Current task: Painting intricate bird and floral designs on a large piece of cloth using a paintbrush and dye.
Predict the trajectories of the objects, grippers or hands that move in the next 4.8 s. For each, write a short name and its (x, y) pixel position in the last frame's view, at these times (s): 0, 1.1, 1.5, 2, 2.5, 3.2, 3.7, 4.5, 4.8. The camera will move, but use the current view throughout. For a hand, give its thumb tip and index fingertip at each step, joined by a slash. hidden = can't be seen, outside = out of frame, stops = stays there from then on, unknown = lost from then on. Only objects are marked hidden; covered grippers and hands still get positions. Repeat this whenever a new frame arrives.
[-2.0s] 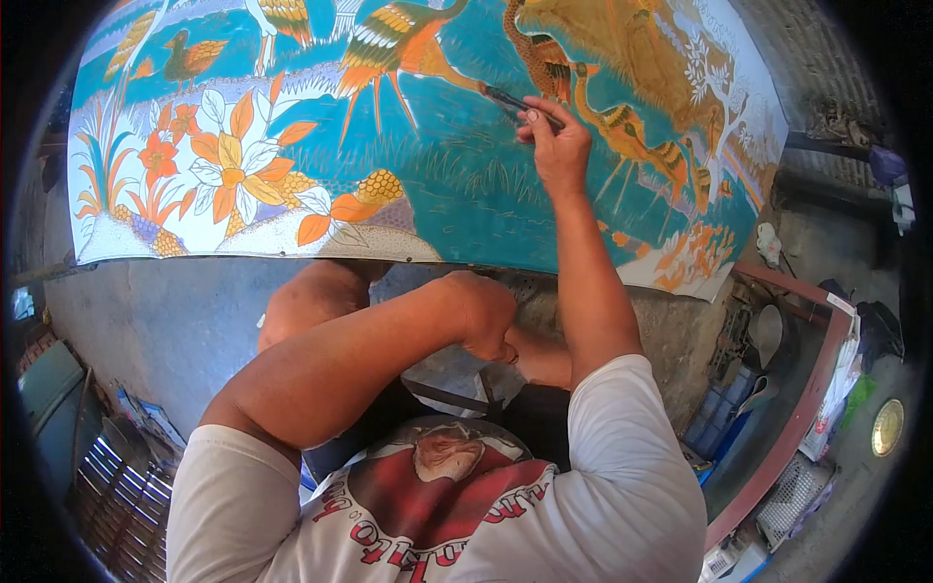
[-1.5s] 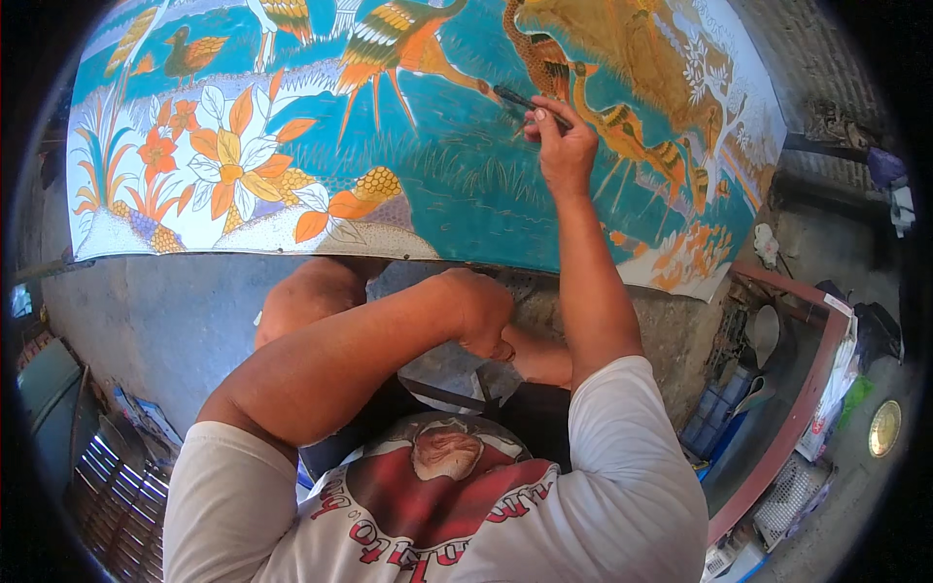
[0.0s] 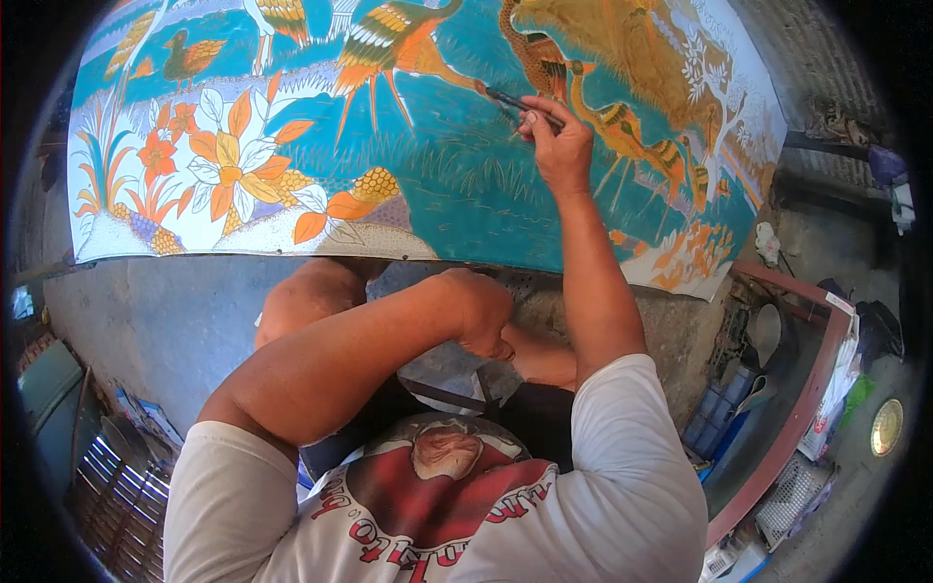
dark-handled paintbrush: (520, 106) (548, 142) (644, 281) (627, 454) (588, 468) (629, 449) (667, 222) (582, 107) (580, 97)
left hand: (501, 359)/(477, 330) (504, 347)/(461, 322) (486, 306)/(442, 292) (395, 285)/(362, 267) (343, 285)/(306, 263) (344, 345)/(329, 300) (281, 346)/(272, 307) (292, 351)/(280, 304) (295, 351)/(281, 305)
right hand: (529, 112)/(524, 102) (559, 145)/(554, 138) (667, 300)/(659, 285) (632, 450)/(629, 444) (584, 462)/(583, 458) (627, 467)/(628, 457) (691, 245)/(683, 229) (590, 107)/(586, 101) (584, 98)/(580, 93)

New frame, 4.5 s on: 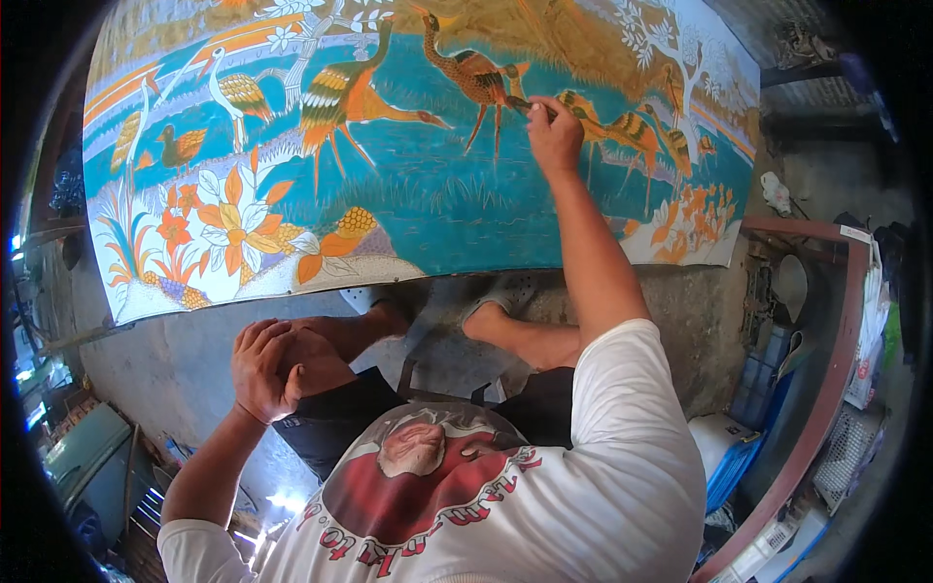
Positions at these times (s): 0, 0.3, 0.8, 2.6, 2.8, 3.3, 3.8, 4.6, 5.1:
dark-handled paintbrush: (529, 106) (524, 97) (535, 105) (678, 322) (665, 407) (623, 455) (629, 390) (594, 112) (539, 83)
left hand: (304, 370)/(291, 334) (306, 370)/(292, 334) (307, 369)/(293, 333) (310, 328)/(293, 309) (308, 315)/(281, 309) (309, 302)/(273, 290) (325, 328)/(304, 299) (338, 365)/(329, 324) (332, 368)/(328, 320)
right hand: (535, 104)/(532, 99) (527, 97)/(524, 93) (538, 104)/(534, 100) (689, 329)/(685, 320) (676, 412)/(672, 407) (618, 452)/(616, 447) (638, 466)/(634, 452) (619, 130)/(614, 118) (549, 88)/(546, 80)

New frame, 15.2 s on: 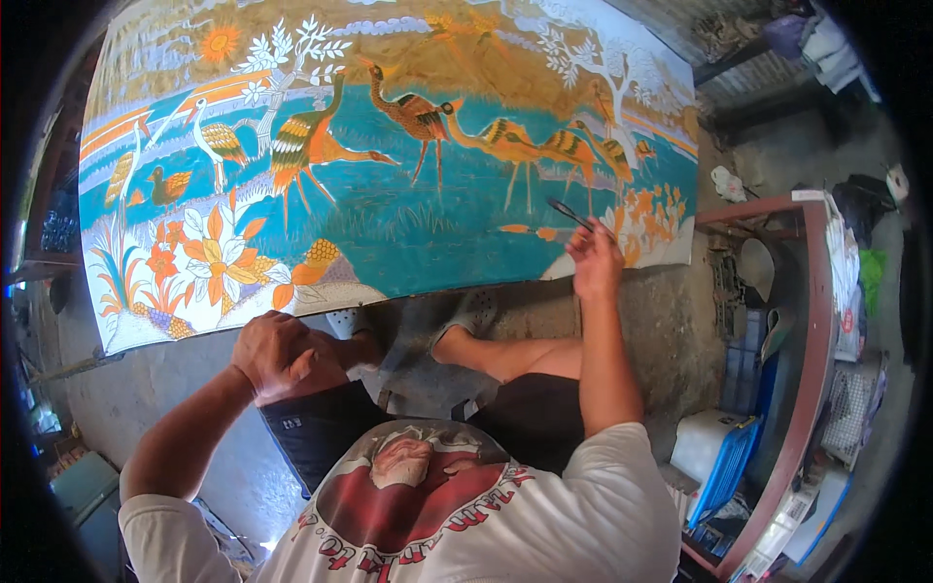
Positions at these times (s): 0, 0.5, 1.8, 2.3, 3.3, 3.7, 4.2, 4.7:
dark-handled paintbrush: (576, 219) hidden (687, 337) (505, 129) (477, 126) (479, 122) (478, 131) (482, 142)
left hand: (315, 360)/(301, 339) (316, 325)/(291, 324) (331, 385)/(319, 345) (317, 376)/(307, 344) stops
right hand: (601, 229)/(593, 221) (643, 429)/(637, 425) (699, 359)/(693, 344) (524, 135)/(518, 129) (481, 125)/(479, 120) (484, 122)/(482, 118) (482, 132)/(480, 127) (486, 142)/(483, 136)

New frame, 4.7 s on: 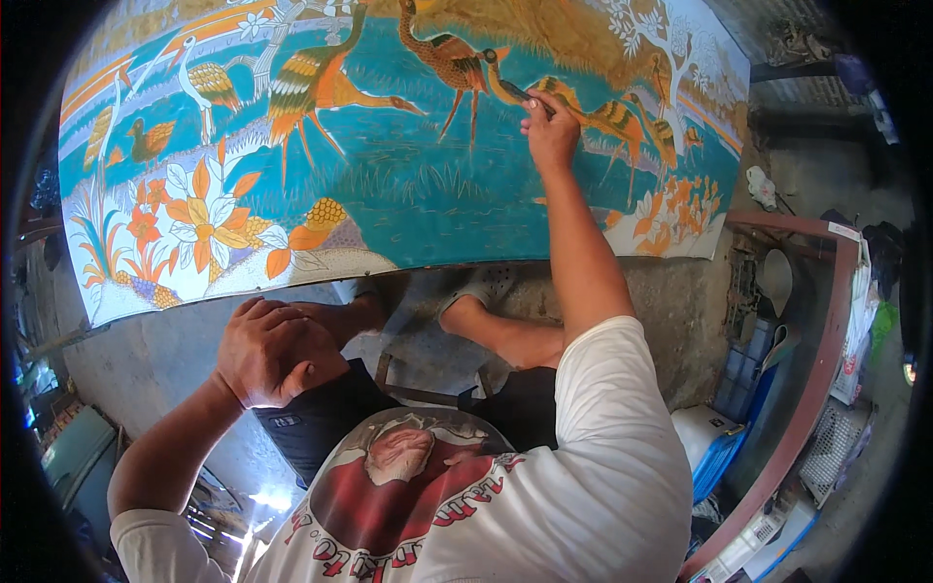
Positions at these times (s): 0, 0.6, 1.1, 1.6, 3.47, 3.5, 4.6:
dark-handled paintbrush: (526, 99) (536, 107) (538, 109) (534, 112) (652, 334) (650, 350) (660, 418)
left hand: (313, 372)/(307, 325) (315, 370)/(307, 326) (317, 370)/(308, 325) (318, 370)/(308, 324) (328, 360)/(317, 321) (327, 357)/(316, 318) (328, 349)/(322, 319)
right hand: (531, 100)/(528, 92) (542, 112)/(539, 102) (541, 116)/(540, 105) (539, 119)/(537, 107) (668, 337)/(660, 331) (665, 354)/(658, 349) (659, 435)/(659, 425)

